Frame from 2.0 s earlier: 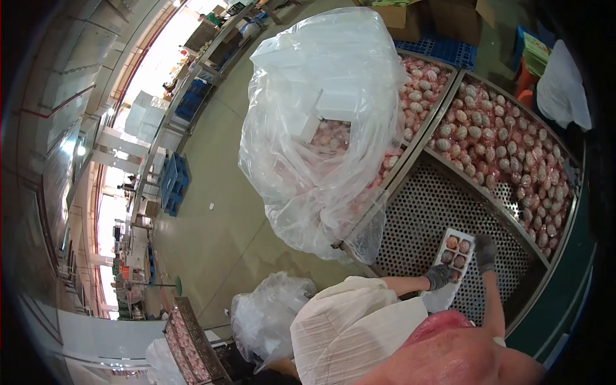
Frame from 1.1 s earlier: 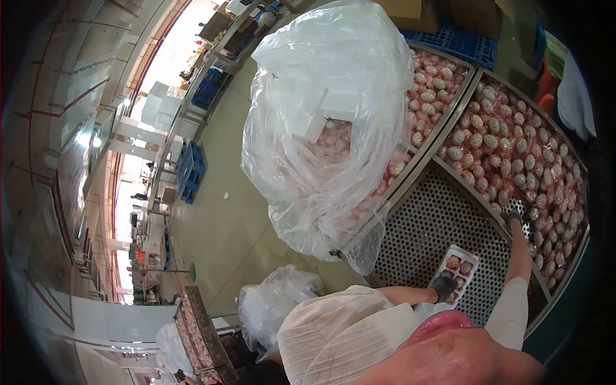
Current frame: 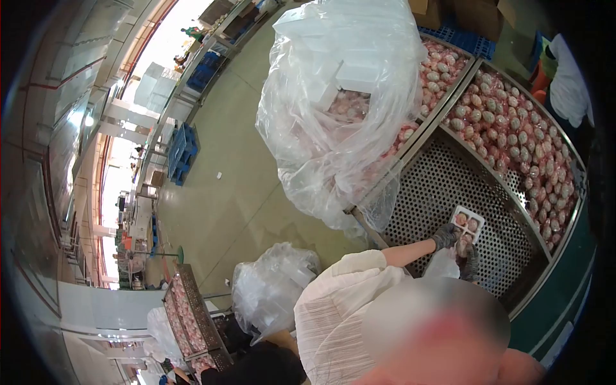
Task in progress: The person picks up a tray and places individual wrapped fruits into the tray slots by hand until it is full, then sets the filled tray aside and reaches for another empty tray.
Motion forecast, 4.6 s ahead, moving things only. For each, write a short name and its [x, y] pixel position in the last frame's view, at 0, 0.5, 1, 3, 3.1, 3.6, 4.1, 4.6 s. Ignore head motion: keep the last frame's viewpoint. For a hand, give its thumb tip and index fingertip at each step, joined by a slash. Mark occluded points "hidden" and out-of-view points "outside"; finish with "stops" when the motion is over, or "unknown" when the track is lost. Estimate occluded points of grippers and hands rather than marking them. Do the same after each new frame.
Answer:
plastic-wrapped oval fruit: [464, 244] [458, 241] [446, 239] [453, 242] [450, 252] [454, 243] stops
left hand: [460, 235]/[458, 235] [449, 233]/[447, 232] [443, 229]/[444, 234] [449, 236]/[448, 234] [444, 245]/[447, 243] [454, 237]/[449, 238] [447, 244]/[444, 241] [445, 251]/[445, 244]
right hand: [466, 248]/[465, 243] [458, 244]/[463, 237] [447, 246]/[456, 236] [454, 243]/[460, 234] [449, 256]/[458, 246] [453, 246]/[461, 239] [447, 250]/[451, 239] [450, 248]/[451, 242]

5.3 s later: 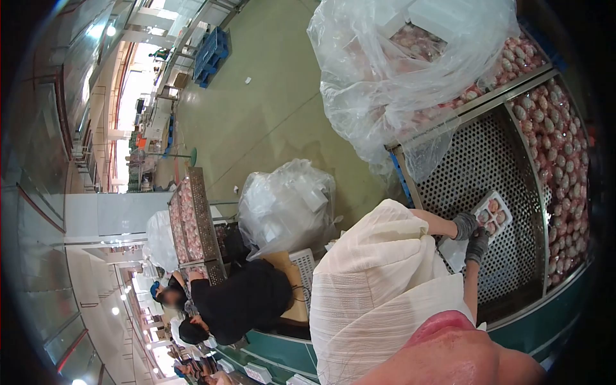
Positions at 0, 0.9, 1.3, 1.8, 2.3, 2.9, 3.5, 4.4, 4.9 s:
plastic-wrapped oval fruit: [479, 231] [479, 237] [479, 240] [489, 241] stops
plastic-wrapped oval fruit: hidden hidden hidden hidden [562, 195] [476, 251] stops
left hand: [468, 233]/[472, 227] [477, 224]/[476, 217] [469, 227]/[468, 216] [480, 229]/[485, 208] [479, 226]/[483, 210] [485, 244]/[485, 243] [481, 248]/[480, 245] stops
right hand: [475, 233]/[478, 228] [477, 217]/[488, 211] [474, 233]/[478, 231] [555, 211]/[563, 207] [565, 203]/[565, 202] [493, 250]/[495, 251] [475, 261]/[487, 259] [481, 255]/[485, 256] [478, 254]/[482, 256]

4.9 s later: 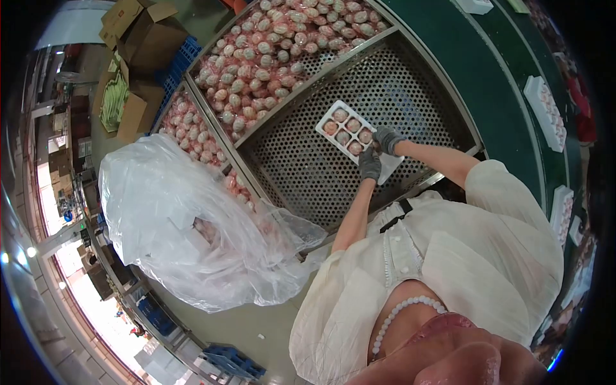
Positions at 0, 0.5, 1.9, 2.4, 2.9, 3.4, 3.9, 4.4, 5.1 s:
plastic-wrapped oval fruit: hidden hidden hidden hidden [336, 53] [335, 47] [340, 74] [364, 158] [365, 159]

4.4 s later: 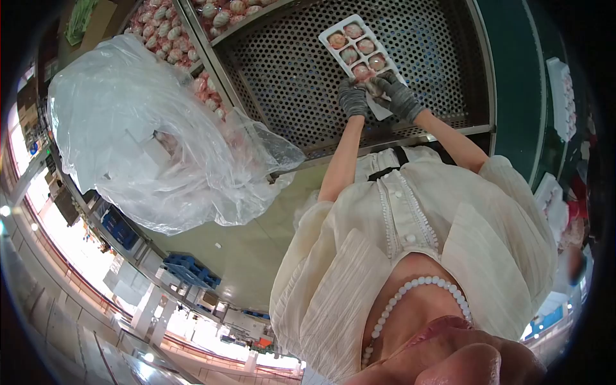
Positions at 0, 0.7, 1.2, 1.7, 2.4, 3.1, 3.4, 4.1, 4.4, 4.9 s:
white foam tray: [363, 66] [363, 66] [363, 66] [363, 66] [366, 67] [368, 64] [366, 51] stops
plastic-wrapped oval fruit: hidden hidden hidden hidden hidden outside outside [399, 99] [405, 90] [402, 86]
left hand: [358, 85]/[359, 83] [370, 99]/[367, 88] [373, 98]/[371, 88] [373, 92]/[371, 86] [374, 92]/[359, 82] [373, 83]/[344, 70] [370, 69]/[341, 54] [393, 92]/[392, 91] [392, 84]/[389, 80] [392, 97]/[394, 82]
right hand: [377, 100]/[375, 79] [377, 97]/[378, 81] [377, 91]/[379, 87] [380, 89]/[381, 86] [397, 83]/[394, 73] outside outside [407, 96]/[399, 100] [406, 98]/[416, 84] [402, 90]/[411, 80]

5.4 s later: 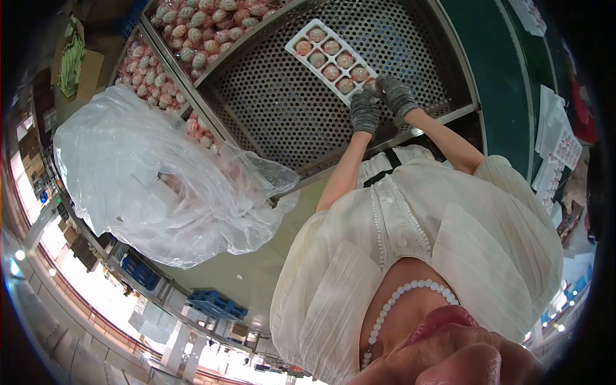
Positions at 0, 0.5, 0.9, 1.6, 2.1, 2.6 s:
plastic-wrapped oval fruit: hidden hidden outside outside [367, 90] [360, 103]
left hand: [370, 101]/[365, 89] [371, 100]/[368, 90] [370, 96]/[366, 90] [370, 94]/[365, 87] [352, 92]/[351, 87] [355, 105]/[352, 101]
right hand: [381, 92]/[380, 83] [370, 89]/[371, 84] outside outside [371, 101]/[369, 82] [370, 111]/[371, 95]

